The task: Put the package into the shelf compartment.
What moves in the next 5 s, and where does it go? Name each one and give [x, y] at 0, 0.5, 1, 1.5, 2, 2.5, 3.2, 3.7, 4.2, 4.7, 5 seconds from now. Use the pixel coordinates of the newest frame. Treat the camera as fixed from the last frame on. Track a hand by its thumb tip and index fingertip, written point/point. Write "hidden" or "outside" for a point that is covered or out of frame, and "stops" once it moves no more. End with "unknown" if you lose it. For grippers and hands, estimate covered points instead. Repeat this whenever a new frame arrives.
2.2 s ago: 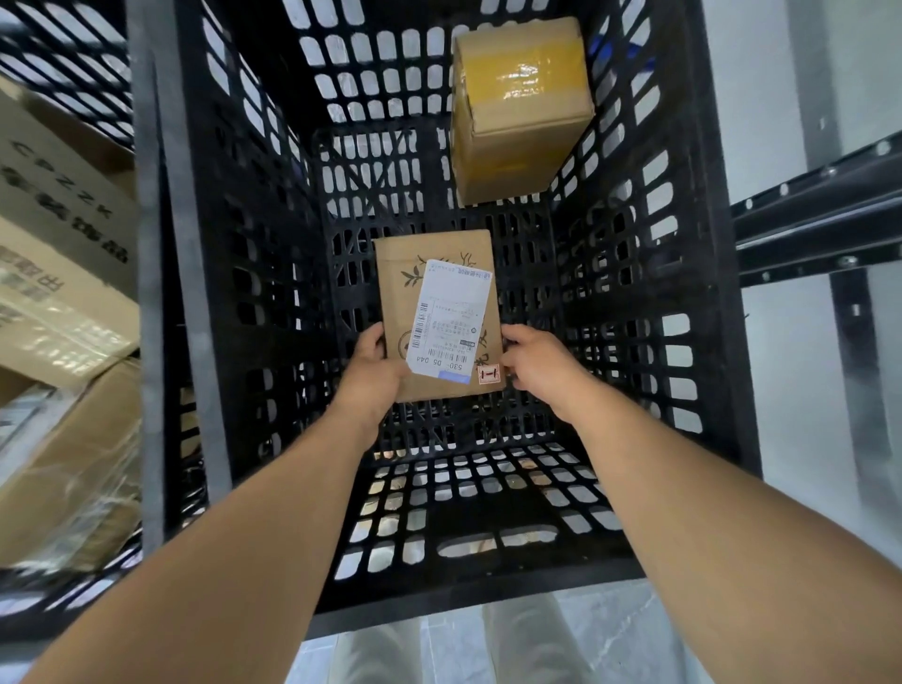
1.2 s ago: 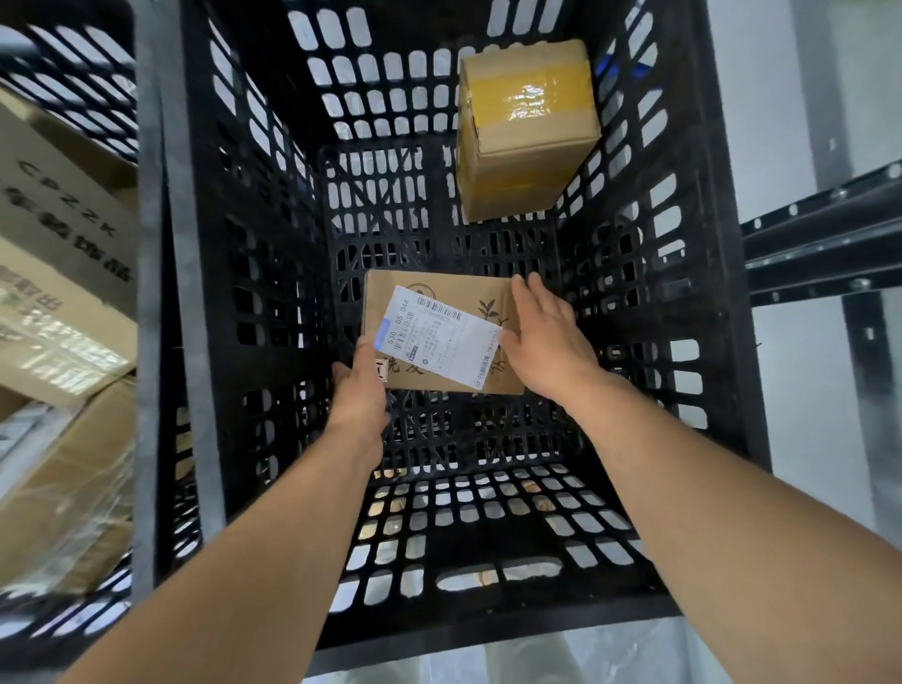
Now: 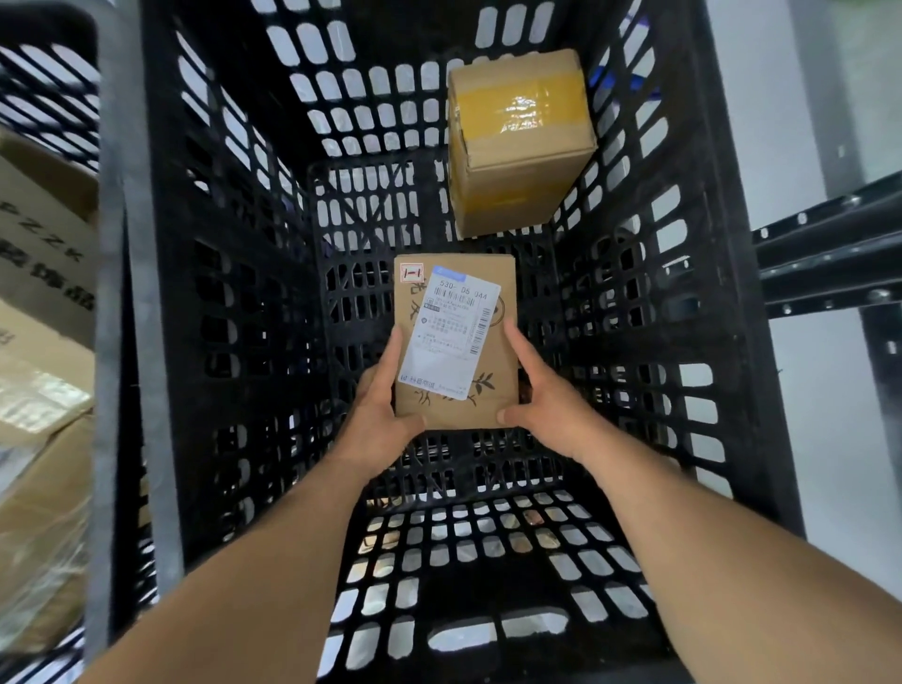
leaf-printed cardboard box labeled 1-1: [454, 341] [462, 281] hidden hidden hidden hidden hidden hidden hidden hidden hidden
left hand: [422, 421]/[395, 322] [420, 386]/[374, 257] unknown
right hand: [494, 419]/[505, 312] [515, 381]/[530, 237] unknown

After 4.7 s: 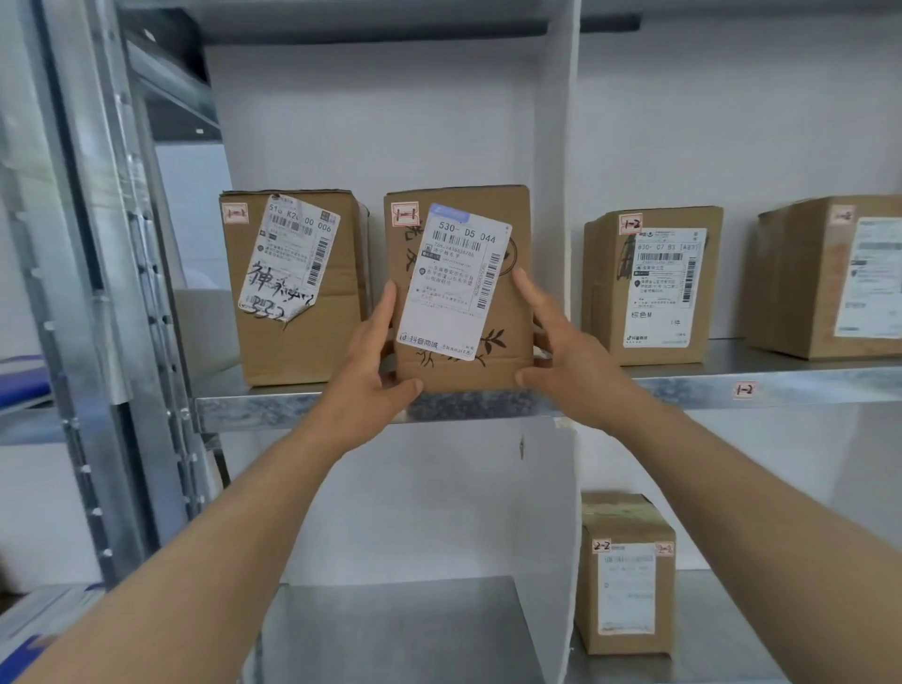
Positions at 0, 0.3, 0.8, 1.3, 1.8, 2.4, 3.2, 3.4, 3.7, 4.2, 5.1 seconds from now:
left hand: [421, 384]/[388, 280] [425, 376]/[394, 271] [430, 366]/[399, 269] [432, 368]/[405, 272] [441, 374]/[426, 322] outside unknown
right hand: [513, 376]/[515, 263] [520, 359]/[505, 259] [521, 355]/[504, 261] [519, 355]/[505, 266] [534, 354]/[525, 321] outside outside outside outside outside outside

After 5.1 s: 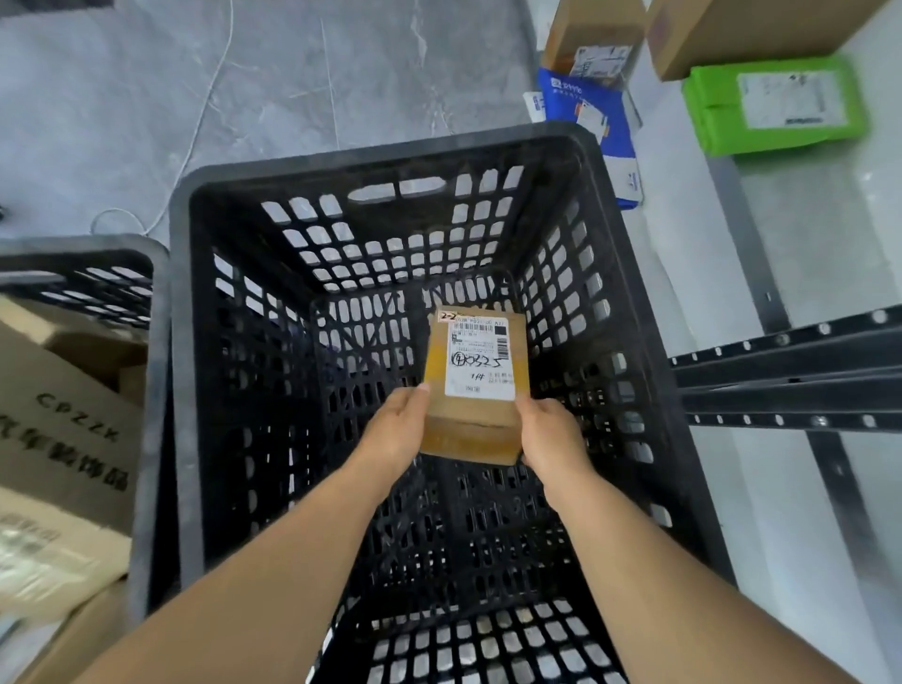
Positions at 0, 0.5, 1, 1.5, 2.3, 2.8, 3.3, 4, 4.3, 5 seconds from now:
yellow-taped cardboard box labeled 2-2: [475, 384] [464, 409] [464, 410] [464, 405] hidden hidden hidden hidden hidden hidden
left hand: [423, 381]/[426, 386] [436, 436]/[419, 407] [435, 473]/[413, 387] [429, 468]/[414, 376] unknown
right hand: [523, 386]/[513, 408] [499, 440]/[493, 427] [489, 458]/[513, 387] [488, 470]/[513, 379] unknown

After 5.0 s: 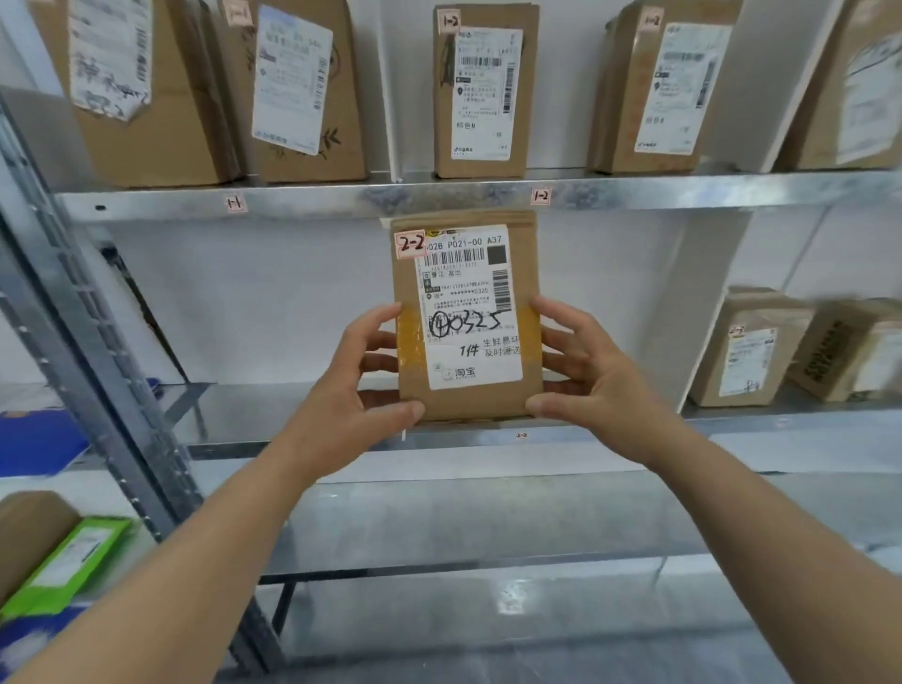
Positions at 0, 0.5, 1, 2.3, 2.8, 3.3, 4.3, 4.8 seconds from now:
yellow-taped cardboard box labeled 2-2: [468, 317] [550, 319] [673, 336] [597, 370] [589, 359] stops
left hand: [422, 405]/[405, 306] [500, 407]/[492, 306] [643, 420]/[646, 329] [573, 418]/[576, 393] [568, 394]/[562, 367] [565, 396]/[551, 369] [559, 574]/[528, 545] outside
right hand: [525, 409]/[528, 303] [610, 418]/[618, 309] [741, 423]/[753, 324] [624, 418]/[629, 369] [616, 396]/[620, 374] [617, 395]/[622, 372] [586, 583]/[585, 555] outside/[404, 669]

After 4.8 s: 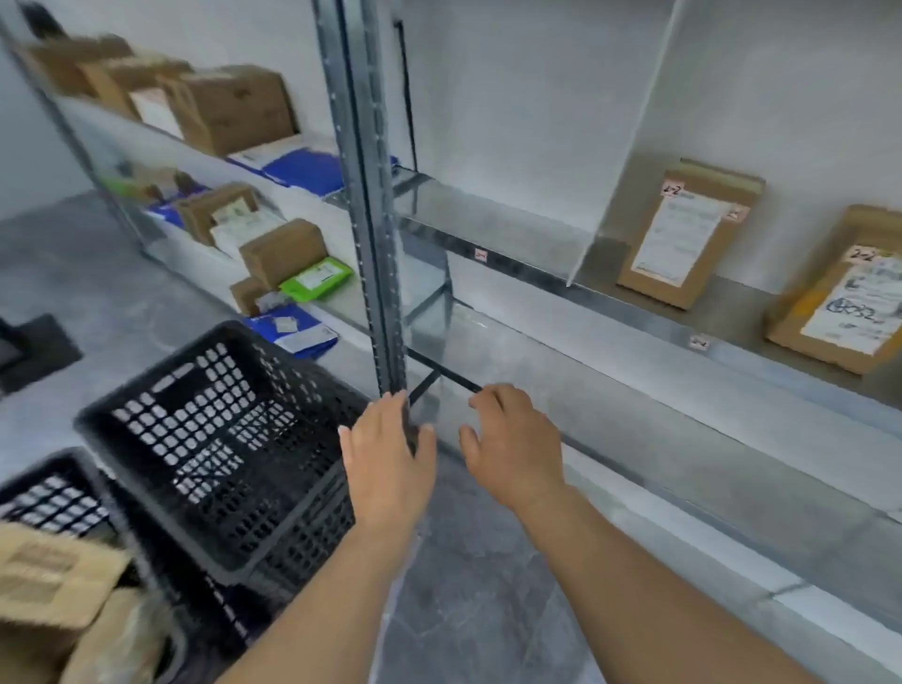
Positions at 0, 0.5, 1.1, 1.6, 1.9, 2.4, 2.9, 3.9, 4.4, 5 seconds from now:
CPZZK cardboard box marked 3753: [56, 575] [56, 575] [56, 575] [56, 575] [56, 575] [46, 582] [36, 615] [66, 668] [68, 657] [30, 619]
left hand: [424, 423]/[402, 390] [82, 479]/[49, 447] outside outside outside outside outside outside outside outside
right hand: [465, 437]/[475, 421] [153, 495]/[159, 466] outside outside/[3, 554] outside outside outside/[1, 573] [12, 643]/[41, 610] [4, 569]/[13, 618] outside

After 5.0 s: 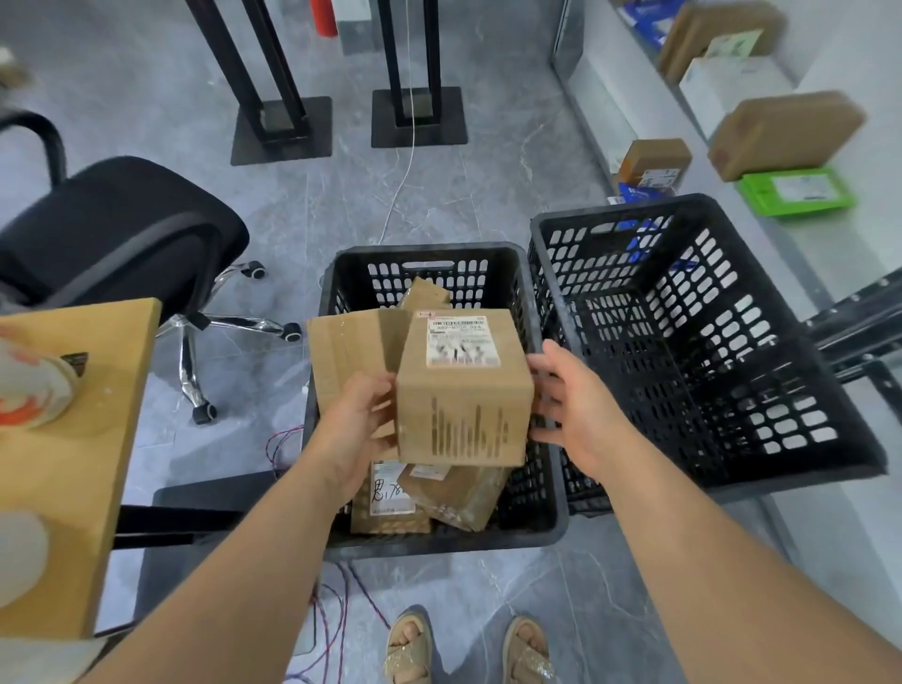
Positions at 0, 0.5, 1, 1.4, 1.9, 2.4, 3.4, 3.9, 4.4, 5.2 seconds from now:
CPZZK cardboard box marked 3753: [464, 386] [462, 449] [463, 446] [465, 419] [525, 289] outside hidden hidden hidden hidden
left hand: [388, 387]/[408, 383] [412, 449]/[421, 441] [428, 492]/[414, 436] [428, 495]/[410, 415] [438, 419]/[426, 265] unknown
right hand: [541, 351]/[515, 366] [502, 438]/[498, 434] [505, 490]/[503, 424] [511, 492]/[514, 408] [589, 435]/[617, 287] unknown

